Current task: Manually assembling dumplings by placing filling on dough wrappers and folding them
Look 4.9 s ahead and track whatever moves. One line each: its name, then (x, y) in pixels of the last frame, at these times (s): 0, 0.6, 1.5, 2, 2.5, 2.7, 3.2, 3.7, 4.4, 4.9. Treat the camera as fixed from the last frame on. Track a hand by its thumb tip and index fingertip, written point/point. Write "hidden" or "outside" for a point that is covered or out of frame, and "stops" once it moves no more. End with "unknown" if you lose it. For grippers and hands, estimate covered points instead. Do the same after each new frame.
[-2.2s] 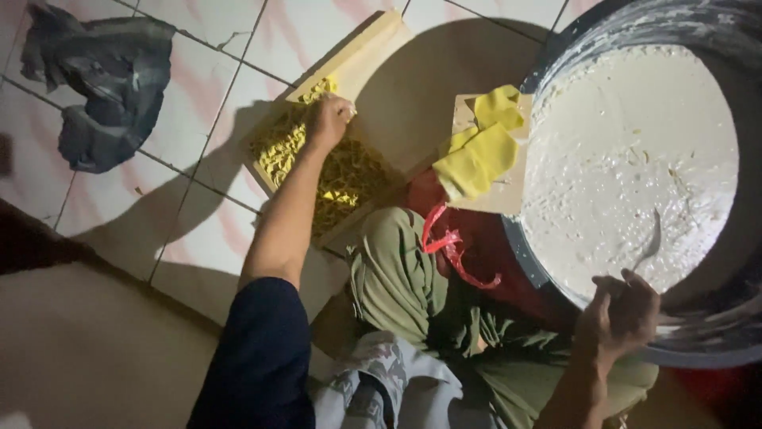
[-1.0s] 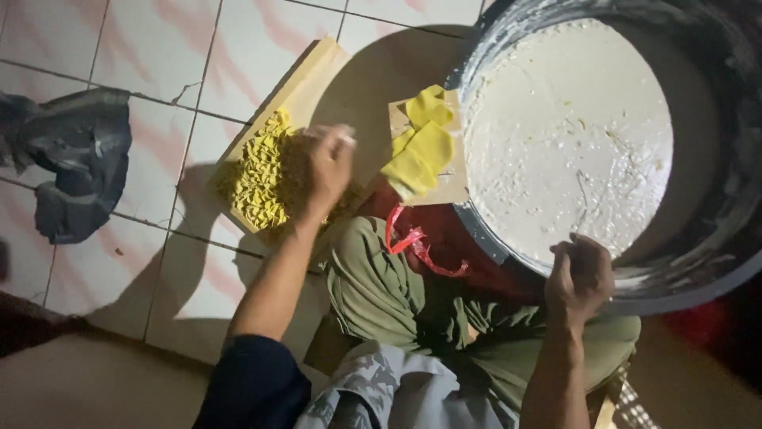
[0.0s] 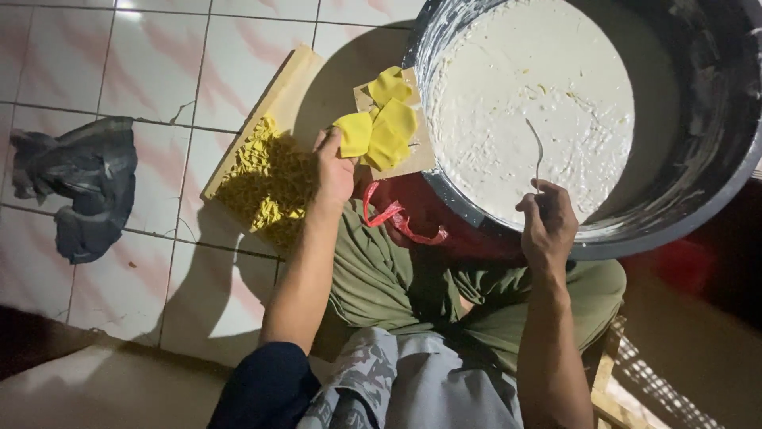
metal fork: (538, 163) (490, 189) (498, 175) (521, 172) (571, 182) (555, 168) (576, 164) (586, 162) (556, 157) (558, 169)
yellow dumpling wrapper: (354, 133) (388, 130) (418, 135) (487, 138) (495, 156) (508, 175) (529, 188) (527, 201) (510, 206) (303, 115)
left hand: (335, 128)/(338, 128) (375, 112)/(377, 122) (396, 124)/(403, 127) (454, 128)/(471, 128) (469, 135)/(485, 146) (488, 155)/(500, 164) (516, 193)/(515, 182) (517, 204)/(522, 190) (499, 208)/(508, 212) (300, 121)/(307, 124)
right hand: (532, 193)/(536, 180) (507, 204)/(492, 196) (517, 199)/(505, 184) (533, 219)/(531, 191) (557, 206)/(562, 198) (526, 195)/(538, 179) (541, 194)/(546, 184) (532, 199)/(553, 185) (510, 203)/(529, 181) (524, 199)/(535, 188)

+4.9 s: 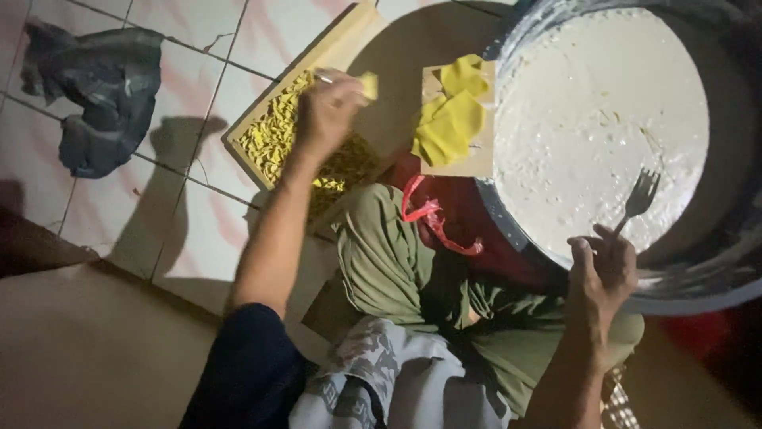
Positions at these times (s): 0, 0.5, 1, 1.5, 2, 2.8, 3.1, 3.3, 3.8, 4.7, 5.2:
metal fork: (627, 216) (614, 215) (612, 215) (603, 207) (601, 208) (562, 165) (505, 116) (500, 115) (569, 195) (535, 222) (577, 205)
yellow dumpling wrapper: (367, 87) (334, 96) (321, 98) hidden hidden hidden hidden hidden hidden hidden hidden
yellow dumpling wrapper: (438, 144) (438, 144) (438, 144) (438, 144) (438, 144) (444, 140) (438, 130) (394, 108) (438, 133) (481, 138) (558, 181)
left hand: (360, 93)/(366, 98) (328, 100)/(339, 95) (326, 107)/(332, 92) (401, 111)/(404, 99) (441, 152)/(436, 152) (440, 140)/(442, 138) (426, 129)/(428, 130) (381, 100)/(388, 103) (431, 108)/(431, 113) (468, 112)/(473, 119) (531, 152)/(547, 161)
right hand: (580, 237)/(594, 228) (580, 236)/(590, 226) (581, 238)/(588, 228) (571, 233)/(584, 226) (575, 232)/(583, 224) (543, 189)/(534, 184) (489, 139)/(480, 140) (488, 141)/(478, 144) (573, 216)/(568, 201) (550, 232)/(535, 222) (567, 243)/(583, 219)

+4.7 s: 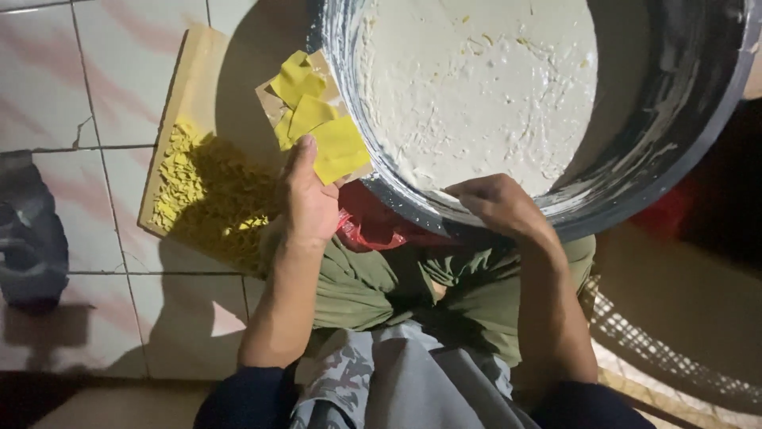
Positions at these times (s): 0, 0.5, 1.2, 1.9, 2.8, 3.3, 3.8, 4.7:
metal fork: (446, 192) (468, 168) (527, 174) (537, 188) (503, 167) (501, 162) (518, 165) (418, 116)
yellow dumpling wrapper: (337, 148) (449, 145) (443, 161) (468, 218) (450, 230) (199, 137) (218, 127) hidden
left hand: (306, 131)/(324, 129) (408, 128)/(432, 125) (416, 132)/(437, 142) (459, 240)/(453, 212) (430, 244)/(451, 248) (194, 147)/(199, 147) (210, 126)/(216, 136) (334, 159)/(326, 144)
right hand: (463, 198)/(449, 190) (476, 208)/(478, 180) (524, 205)/(524, 191) (490, 215)/(498, 201) (450, 223)/(475, 188) (472, 196)/(485, 182) (488, 193)/(500, 182) (412, 152)/(410, 142)

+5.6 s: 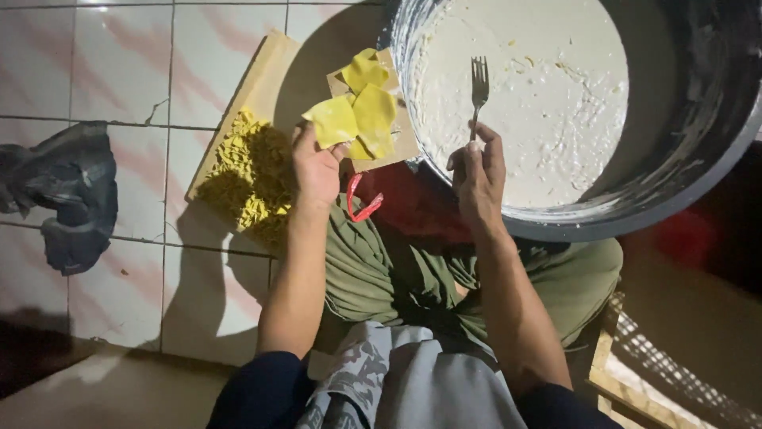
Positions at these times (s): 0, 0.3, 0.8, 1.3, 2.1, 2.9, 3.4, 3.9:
metal fork: (476, 112) (481, 168) (464, 174) (473, 164) (504, 177) (563, 147) (556, 154) (526, 130)
yellow dumpling wrapper: (332, 122) (364, 136) (391, 133) (389, 124) (482, 128) (494, 178) (492, 190) (482, 183)
left hand: (307, 124)/(319, 121) (365, 137)/(350, 127) (372, 123)/(374, 120) (372, 109)/(371, 117) (459, 103)/(474, 113) (495, 196)/(490, 170) (482, 192)/(483, 191) (456, 185)/(488, 186)
right hand: (475, 144)/(469, 128) (489, 177)/(480, 170) (481, 183)/(468, 184) (491, 180)/(481, 168) (530, 207)/(520, 188) (512, 184)/(527, 164) (495, 190)/(511, 173) (476, 185)/(502, 155)

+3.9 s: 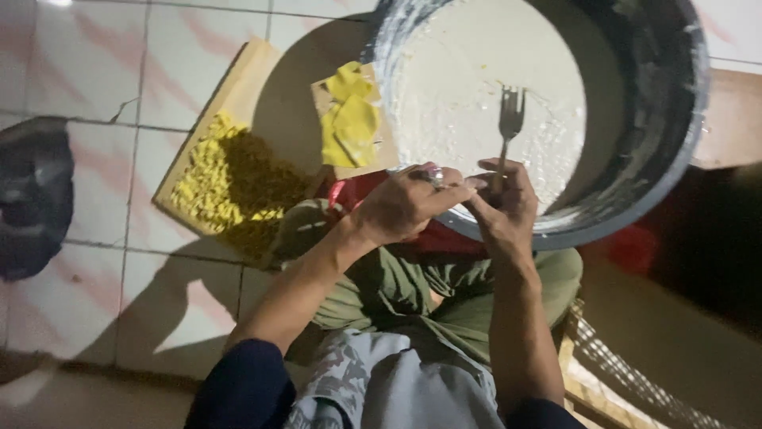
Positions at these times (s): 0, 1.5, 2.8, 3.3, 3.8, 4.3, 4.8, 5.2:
metal fork: (506, 141) (481, 154) (478, 137) (482, 136) (442, 133) (489, 132) (453, 170) (445, 172)
yellow dumpling wrapper: (467, 187) (241, 130) hidden hidden hidden hidden hidden hidden
yellow dumpling wrapper: hidden (375, 152) (364, 139) (347, 116) (410, 172) (436, 173) (402, 140) (387, 136)
left hand: (442, 190)/(472, 190) (233, 129)/(234, 132) (376, 158)/(371, 151) (318, 112)/(328, 115) (411, 182)/(412, 156) (432, 174)/(428, 165) (389, 120)/(396, 137) (374, 119)/(380, 127)
right hand: (459, 190)/(484, 163) (463, 184)/(474, 167) (468, 165)/(469, 154) (474, 165)/(471, 154) (423, 171)/(428, 165) (466, 169)/(465, 164) (462, 186)/(449, 179) (460, 192)/(449, 185)

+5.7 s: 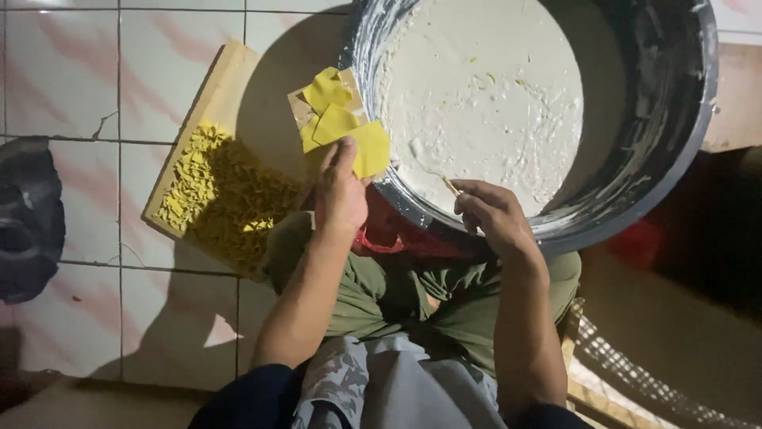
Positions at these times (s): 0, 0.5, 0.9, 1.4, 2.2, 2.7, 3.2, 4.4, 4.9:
metal fork: (444, 180) (456, 172) (463, 191) (426, 187) (480, 189) (510, 153) (514, 172) (474, 158) (483, 156)
yellow dumpling wrapper: (366, 149) (411, 134) (392, 138) (374, 142) (389, 150) (438, 188) (453, 193) (258, 134) hidden
left hand: (346, 133)/(356, 134) (386, 125)/(400, 120) (369, 123)/(384, 124) (349, 122)/(362, 125) (358, 135)/(376, 132) (424, 171)/(434, 177) (442, 198)/(443, 194) (268, 147)/(263, 143) (305, 205)/(297, 203)
right hand: (464, 200)/(453, 184) (473, 214)/(464, 193) (483, 214)/(469, 197) (437, 193)/(425, 186) (486, 217)/(486, 197) (448, 190)/(456, 181) (458, 197)/(464, 187) (455, 193)/(473, 175) (469, 201)/(478, 182)

